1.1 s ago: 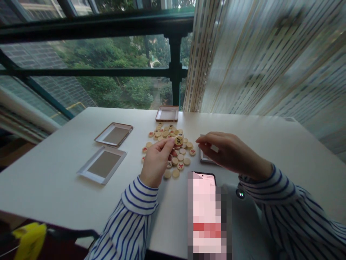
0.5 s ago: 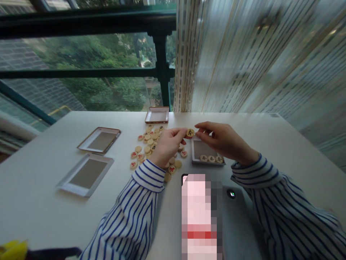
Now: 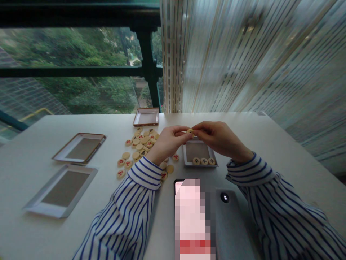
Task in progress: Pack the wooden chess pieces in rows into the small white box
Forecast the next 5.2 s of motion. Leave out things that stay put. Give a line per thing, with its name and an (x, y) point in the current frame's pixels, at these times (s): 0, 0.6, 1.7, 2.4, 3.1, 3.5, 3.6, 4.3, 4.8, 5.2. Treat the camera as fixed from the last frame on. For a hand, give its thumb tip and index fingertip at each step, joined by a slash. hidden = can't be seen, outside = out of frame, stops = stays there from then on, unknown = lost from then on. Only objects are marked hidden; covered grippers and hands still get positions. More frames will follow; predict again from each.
round wooden chess piece with black character: (190, 131) (188, 135) (190, 147) (189, 157) (189, 158) hidden hidden hidden hidden hidden
left hand: (196, 134)/(196, 133) (188, 132)/(193, 137) (185, 140)/(187, 142) (185, 147)/(185, 142) stops
right hand: (195, 131)/(191, 132) (191, 138)/(187, 134) (192, 151)/(190, 150) (192, 160)/(190, 161) (190, 161)/(191, 162) (191, 158)/(191, 160) (192, 156)/(191, 158) (192, 157)/(193, 160) stops

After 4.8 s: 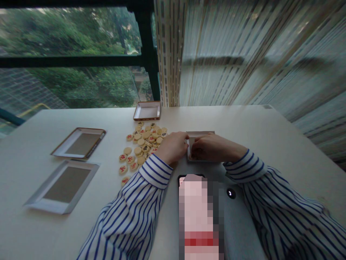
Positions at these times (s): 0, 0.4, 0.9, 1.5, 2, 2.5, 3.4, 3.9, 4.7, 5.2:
round wooden chess piece with red character: hidden hidden hidden hidden hidden hidden (147, 164) (145, 162) (133, 173) (134, 181)
left hand: (187, 144)/(189, 139) (187, 143)/(189, 139) (182, 135)/(183, 129) (151, 149)/(154, 143) (138, 153)/(139, 146) (138, 153)/(140, 146) (144, 155)/(146, 148) (151, 165)/(154, 154) (137, 175)/(142, 167) (137, 182)/(140, 179)
right hand: (196, 153)/(198, 156) (196, 153)/(197, 156) (200, 145)/(202, 150) (187, 154)/(187, 156) (162, 172)/(164, 169) (159, 170)/(159, 168) (156, 166)/(150, 160) (153, 168)/(148, 163) (157, 168)/(153, 162) (155, 165)/(153, 165)

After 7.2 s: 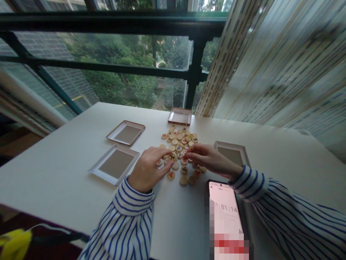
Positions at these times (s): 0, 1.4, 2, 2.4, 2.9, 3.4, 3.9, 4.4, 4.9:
round wooden chess piece with black cross-shaped character: (173, 157) (163, 185) hidden hidden hidden hidden hidden hidden hidden
round wooden chess piece with black character: (183, 181) (181, 180) (184, 170) (186, 171) (193, 158) (203, 152) (227, 141) (234, 139) (233, 136)
left hand: (172, 162)/(172, 153) (164, 187)/(166, 175) (181, 179)/(180, 166) (187, 177)/(187, 166) (192, 164)/(189, 154) (202, 158)/(202, 148) (226, 146)/(223, 137) (234, 143)/(232, 137) (234, 140)/(227, 133)
right hand: (185, 155)/(185, 159) (186, 182)/(185, 185) (185, 169)/(184, 169) (188, 169)/(186, 169) (224, 140)/(218, 141) (229, 150)/(222, 150) (235, 142)/(228, 139) (237, 138)/(235, 135) (235, 135)/(234, 134)

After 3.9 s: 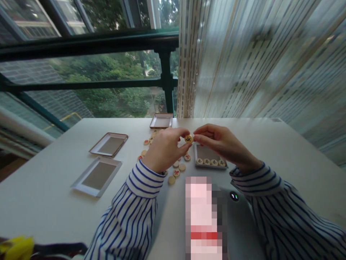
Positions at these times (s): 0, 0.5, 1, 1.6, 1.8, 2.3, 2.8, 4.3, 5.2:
round wooden chess piece with black character: (189, 139) (197, 135) (197, 133) (196, 132) (197, 132) (196, 131) (196, 134) (201, 150) (200, 154)
left hand: (191, 143)/(190, 135) (200, 139)/(199, 134) (200, 136)/(196, 131) (198, 134)/(195, 130) (196, 132)/(194, 129) (200, 134)/(195, 130) (196, 131)/(196, 132) (194, 144)/(194, 142) (192, 143)/(192, 141)
right hand: (195, 139)/(193, 137) (199, 134)/(200, 132) (199, 132)/(201, 131) (197, 135)/(197, 130) (197, 135)/(194, 129) (197, 135)/(195, 130) (198, 138)/(195, 133) (203, 154)/(202, 154) (204, 155)/(203, 157)

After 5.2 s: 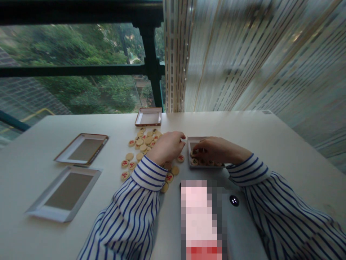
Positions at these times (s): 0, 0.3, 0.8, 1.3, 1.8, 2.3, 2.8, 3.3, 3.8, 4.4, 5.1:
round wooden chess piece with black character: hidden hidden hidden hidden hidden (155, 177) (155, 177) (155, 177) (155, 177) (154, 171) (155, 150)
left hand: (185, 142)/(185, 139) (185, 142)/(184, 138) (184, 142)/(184, 138) (183, 141)/(183, 138) (172, 132)/(173, 127) (162, 127)/(164, 123) (151, 160)/(153, 159) (155, 179)/(155, 174) (156, 181)/(155, 175) (154, 174)/(153, 168) (155, 153)/(152, 145)
right hand: (199, 154)/(198, 156) (199, 154)/(196, 156) (199, 154)/(195, 156) (200, 153)/(194, 153) (200, 148)/(201, 152) (195, 150)/(195, 152) (184, 161)/(180, 161) (179, 166)/(170, 165) (177, 170)/(170, 169) (179, 168)/(171, 166) (192, 153)/(185, 149)

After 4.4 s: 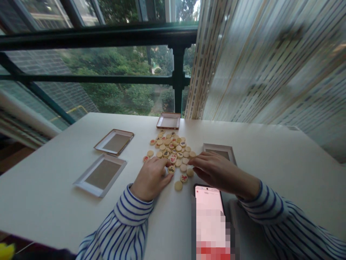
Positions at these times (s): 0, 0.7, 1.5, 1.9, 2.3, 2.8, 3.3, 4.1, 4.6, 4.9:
round wooden chess piece with black character: (171, 170) (175, 150) (200, 136) (209, 146) (212, 148) (215, 144) (213, 143) (213, 143) (214, 141) (214, 138)
left hand: (171, 172)/(170, 167) (175, 153)/(173, 146) (200, 140)/(200, 131) (209, 150)/(209, 142) (213, 152)/(213, 144) (215, 149)/(210, 143) (215, 147)/(210, 142) (212, 143)/(207, 139) (215, 145)/(211, 137) (217, 145)/(212, 135)
right hand: (195, 170)/(188, 168) (209, 158)/(202, 153) (221, 146)/(216, 145) (221, 145)/(220, 147) (215, 147)/(215, 148) (216, 143)/(218, 142) (216, 143)/(217, 142) (216, 143)/(215, 140) (217, 139)/(214, 138) (219, 137)/(214, 134)

